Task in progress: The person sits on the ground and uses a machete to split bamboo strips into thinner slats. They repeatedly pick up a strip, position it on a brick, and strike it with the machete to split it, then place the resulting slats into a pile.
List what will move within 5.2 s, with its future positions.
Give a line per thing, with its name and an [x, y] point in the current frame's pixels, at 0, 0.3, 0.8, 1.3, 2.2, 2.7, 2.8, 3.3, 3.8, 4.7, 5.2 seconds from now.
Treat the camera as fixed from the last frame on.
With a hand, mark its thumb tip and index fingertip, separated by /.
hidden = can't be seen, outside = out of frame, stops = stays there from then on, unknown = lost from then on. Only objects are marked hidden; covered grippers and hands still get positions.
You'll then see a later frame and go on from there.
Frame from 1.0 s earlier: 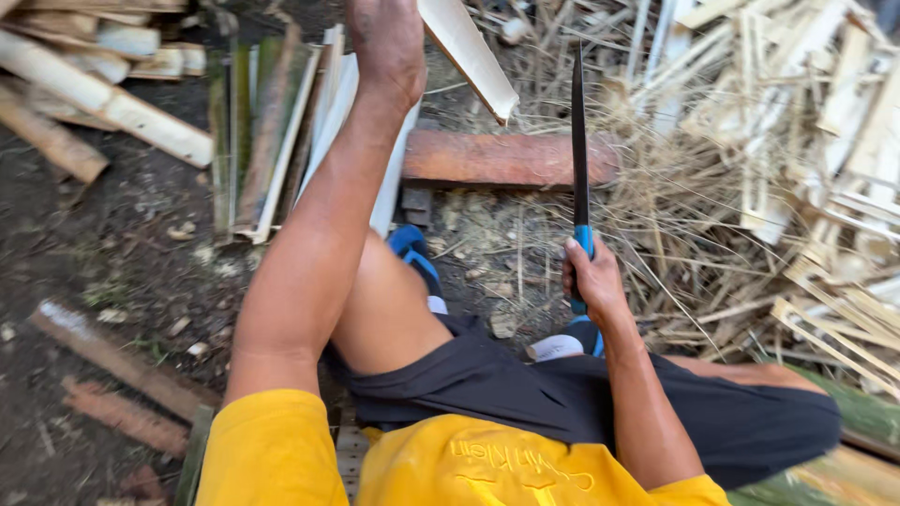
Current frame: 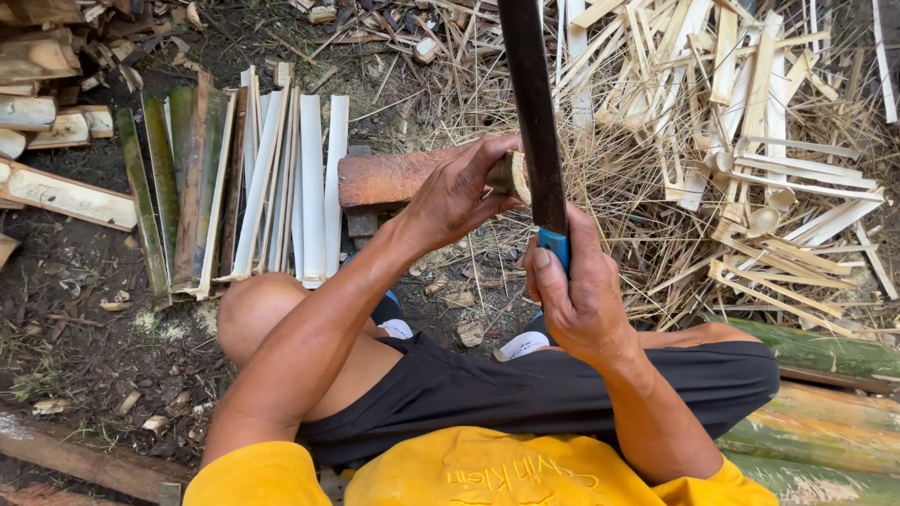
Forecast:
machete with blue handle: [539, 126] [537, 128] [527, 115] [560, 65] [484, 154] [476, 184] [484, 183] [509, 32] [469, 154] [465, 129] [480, 174]
wide bamboo strip: [509, 174] [511, 175] [520, 166] [516, 136] [494, 131] [455, 106] [466, 102] [533, 71] [405, 82] [449, 101] [431, 87]
thin pale bamboo offcut: hidden hidden hidden hidden [531, 79] [523, 84] [560, 77] hidden hidden hidden hidden
left hand: [519, 205]/[524, 139] [521, 206]/[525, 138] [530, 193]/[513, 120] [441, 116]/[449, 76] [447, 60]/[432, 73] [464, 40]/[476, 15] [487, 31]/outside [525, 36]/outside [356, 17]/outside [423, 16]/outside outside
right hand: [540, 250]/[548, 203] [541, 255]/[551, 209] [554, 231]/[572, 192] [586, 183]/[603, 165] [520, 191]/[531, 184] [473, 215]/[484, 211] [474, 218]/[485, 216] [497, 173]/[510, 152] [466, 192]/[460, 202] [489, 196]/[495, 197] [498, 231]/[509, 228]

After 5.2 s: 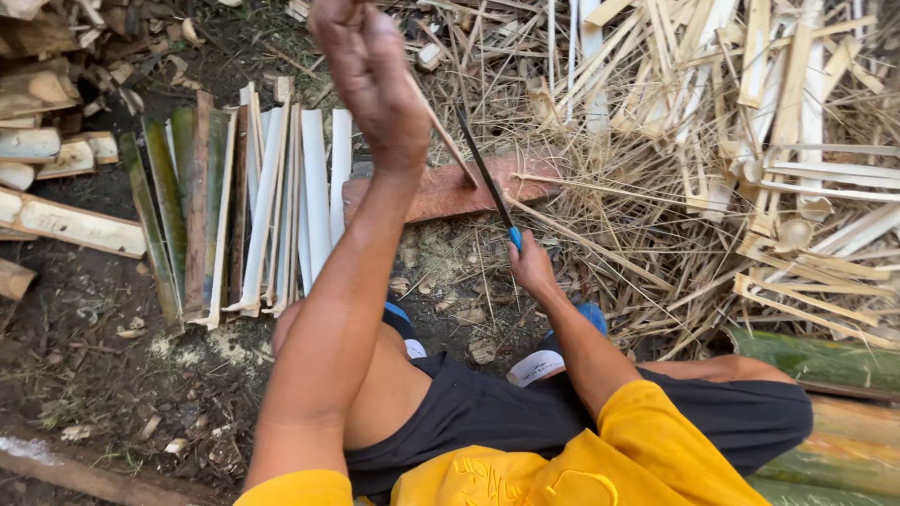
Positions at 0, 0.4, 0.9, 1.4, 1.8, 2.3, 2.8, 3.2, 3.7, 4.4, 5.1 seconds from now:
machete with blue handle: [489, 183] [744, 169] [583, 135] [613, 106] outside [574, 215] [438, 144] [505, 200] [494, 198] [489, 173] [483, 174]
wide bamboo strip: [433, 119] [418, 120] [461, 146] [531, 144] [484, 141] [458, 148] [436, 181] [421, 172] [414, 166] [401, 144] [429, 141]
thin pale bamboo offcut: hidden [671, 182] [671, 182] [639, 158] outside [895, 155] [849, 215] stops
left hand: [380, 24]/outside [371, 46]/[366, 20] [438, 103]/[445, 89] [531, 104]/[525, 91] [461, 77]/[449, 57] [434, 91]/[409, 86] [421, 168]/[408, 160] [391, 145]/[373, 143] [373, 126]/[363, 125] [333, 116]/[322, 63] [407, 98]/[394, 89]
right hand: [509, 242]/[520, 238] [683, 228]/[692, 240] [607, 197]/[645, 159] [634, 180]/[633, 178] outside [568, 253]/[577, 243] [497, 280]/[488, 294] [518, 242]/[519, 265] [503, 231]/[504, 258] [513, 235]/[508, 258] [504, 227]/[504, 255]

